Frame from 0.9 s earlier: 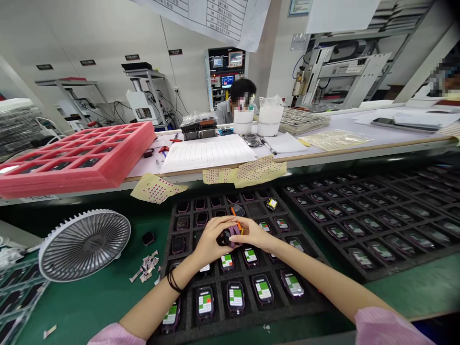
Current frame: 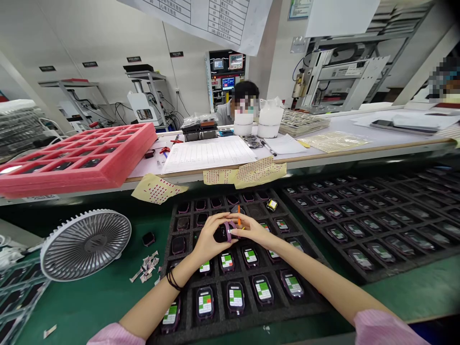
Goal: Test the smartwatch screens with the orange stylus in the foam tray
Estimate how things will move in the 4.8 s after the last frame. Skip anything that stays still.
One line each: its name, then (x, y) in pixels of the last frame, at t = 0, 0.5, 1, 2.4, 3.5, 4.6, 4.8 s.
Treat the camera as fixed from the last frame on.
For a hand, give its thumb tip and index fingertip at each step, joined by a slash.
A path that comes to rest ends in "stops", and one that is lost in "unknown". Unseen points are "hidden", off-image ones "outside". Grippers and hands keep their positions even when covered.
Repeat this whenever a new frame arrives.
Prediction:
orange stylus: (239, 216) (241, 214) (242, 212) hidden (263, 219) (264, 224) (266, 224)
purple smartwatch with dark screen: (224, 232) (224, 233) (223, 231) (248, 240) (230, 228) (231, 232) (232, 231)
left hand: (235, 239)/(233, 222) (234, 239)/(234, 225) (234, 236)/(231, 222) (244, 244)/(252, 239) (238, 240)/(235, 219) (239, 242)/(237, 223) (239, 243)/(238, 223)

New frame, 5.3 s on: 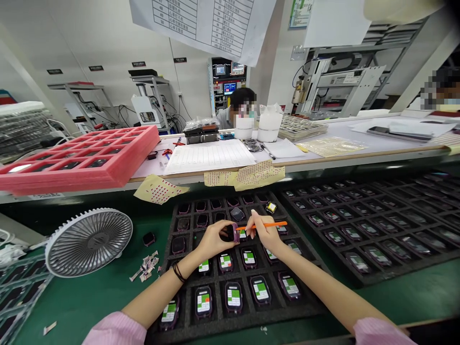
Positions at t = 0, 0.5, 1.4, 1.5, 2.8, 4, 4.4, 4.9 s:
orange stylus: (262, 226) (257, 224) (252, 236) (250, 236) (255, 226) (266, 206) (272, 203) (280, 205)
purple smartwatch with dark screen: (231, 233) (228, 220) (229, 224) (229, 222) (228, 227) (258, 206) stops
left hand: (237, 244)/(237, 225) (232, 228)/(232, 218) (228, 225)/(231, 222) (227, 224)/(231, 223) (237, 237)/(232, 218) (207, 248)/(214, 235) (222, 239)/(227, 228) (237, 222)/(241, 214)
right hand: (252, 213)/(245, 233) (246, 221)/(241, 224) (241, 228)/(233, 231) (240, 228)/(231, 230) (236, 220)/(246, 226) (259, 205)/(266, 205) (265, 204)/(269, 202) (274, 206)/(279, 208)

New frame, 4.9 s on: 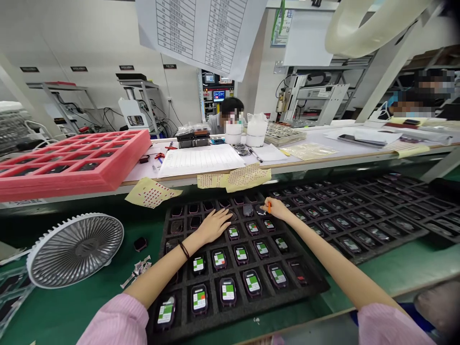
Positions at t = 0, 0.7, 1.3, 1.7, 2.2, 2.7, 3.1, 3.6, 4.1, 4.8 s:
orange stylus: (268, 205) (257, 222) (248, 209) (238, 216) stops
smartwatch with lit test screen: (234, 233) (233, 231) (214, 214) (211, 213) (215, 218) stops
smartwatch with lit test screen: (252, 227) (250, 228) (237, 216) (230, 215) (231, 219) stops
left hand: (230, 223)/(233, 215) (235, 241)/(234, 229) (222, 221)/(215, 209) (213, 214)/(211, 208) (215, 217)/(216, 213) (217, 217)/(217, 214) (218, 219)/(216, 215) (217, 218)/(216, 214) (212, 213)/(215, 213) (217, 217)/(218, 216)
right hand: (263, 206)/(267, 207) (249, 221)/(247, 223) (237, 209)/(233, 208) (228, 225)/(226, 211) (231, 216)/(228, 213) stops

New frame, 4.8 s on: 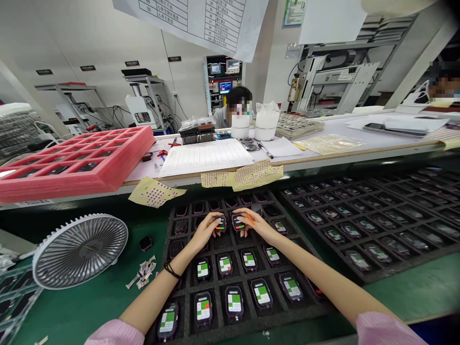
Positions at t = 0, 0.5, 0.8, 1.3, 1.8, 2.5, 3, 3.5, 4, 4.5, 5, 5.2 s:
orange stylus: (249, 217) (248, 219) (248, 218) (248, 219) (248, 219) (245, 222) stops
smartwatch with lit test screen: (220, 223) (221, 222) (220, 222) (220, 223) (220, 223) (222, 226) (222, 225) (222, 227) (223, 229) (224, 229) (225, 232) (225, 233)
left hand: (222, 219)/(223, 216) (222, 220)/(223, 216) (222, 220)/(223, 216) (223, 221)/(223, 217) (223, 222)/(224, 218) (224, 224)/(226, 219) (224, 224)/(226, 219) (224, 225)/(226, 219) (224, 227)/(227, 222) (225, 226)/(227, 221) (227, 231)/(230, 228) (227, 231)/(230, 228)
right hand: (237, 218)/(234, 213) (237, 219)/(234, 214) (237, 219)/(234, 214) (237, 219)/(234, 215) (236, 219)/(234, 215) (234, 225)/(231, 220) (235, 229)/(233, 217) (235, 231)/(232, 218) (234, 229)/(231, 221) stops

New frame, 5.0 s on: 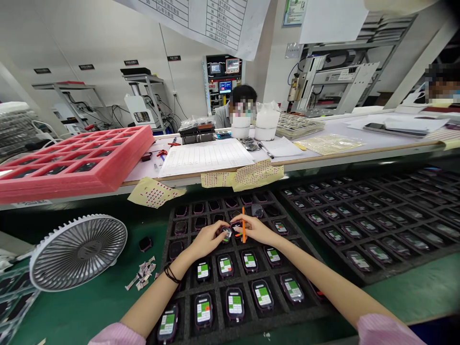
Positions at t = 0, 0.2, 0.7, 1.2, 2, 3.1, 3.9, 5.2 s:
orange stylus: (244, 224) (244, 225) (246, 221) (247, 218) (245, 213) (244, 215) (248, 213) (244, 216)
smartwatch with lit test screen: (226, 233) (225, 233) (224, 227) (220, 220) (220, 222) (220, 222) (220, 222) (224, 229)
smartwatch with lit test screen: (236, 228) (236, 229) (237, 223) (238, 216) (239, 217) (237, 216) (242, 216) (240, 222)
left hand: (227, 231)/(230, 228) (228, 231)/(230, 228) (228, 232)/(228, 221) (225, 227)/(223, 214) (222, 221)/(223, 215) (222, 221)/(223, 215) (222, 221)/(222, 215) (226, 226)/(228, 221)
right hand: (234, 229)/(231, 224) (235, 229)/(231, 224) (236, 226)/(233, 217) (237, 225)/(236, 210) (240, 217)/(236, 209) (239, 221)/(236, 207) (242, 215)/(238, 206) (240, 220)/(235, 209)

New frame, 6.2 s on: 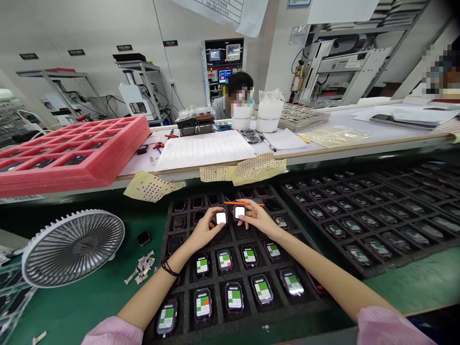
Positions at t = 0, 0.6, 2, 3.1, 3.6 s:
orange stylus: (243, 203) (246, 205) (255, 211) (244, 206) (250, 202)
right hand: (238, 217)/(237, 202) (242, 208)/(244, 206) (241, 210)/(252, 209) (238, 216)/(248, 217) (242, 209)/(252, 211)

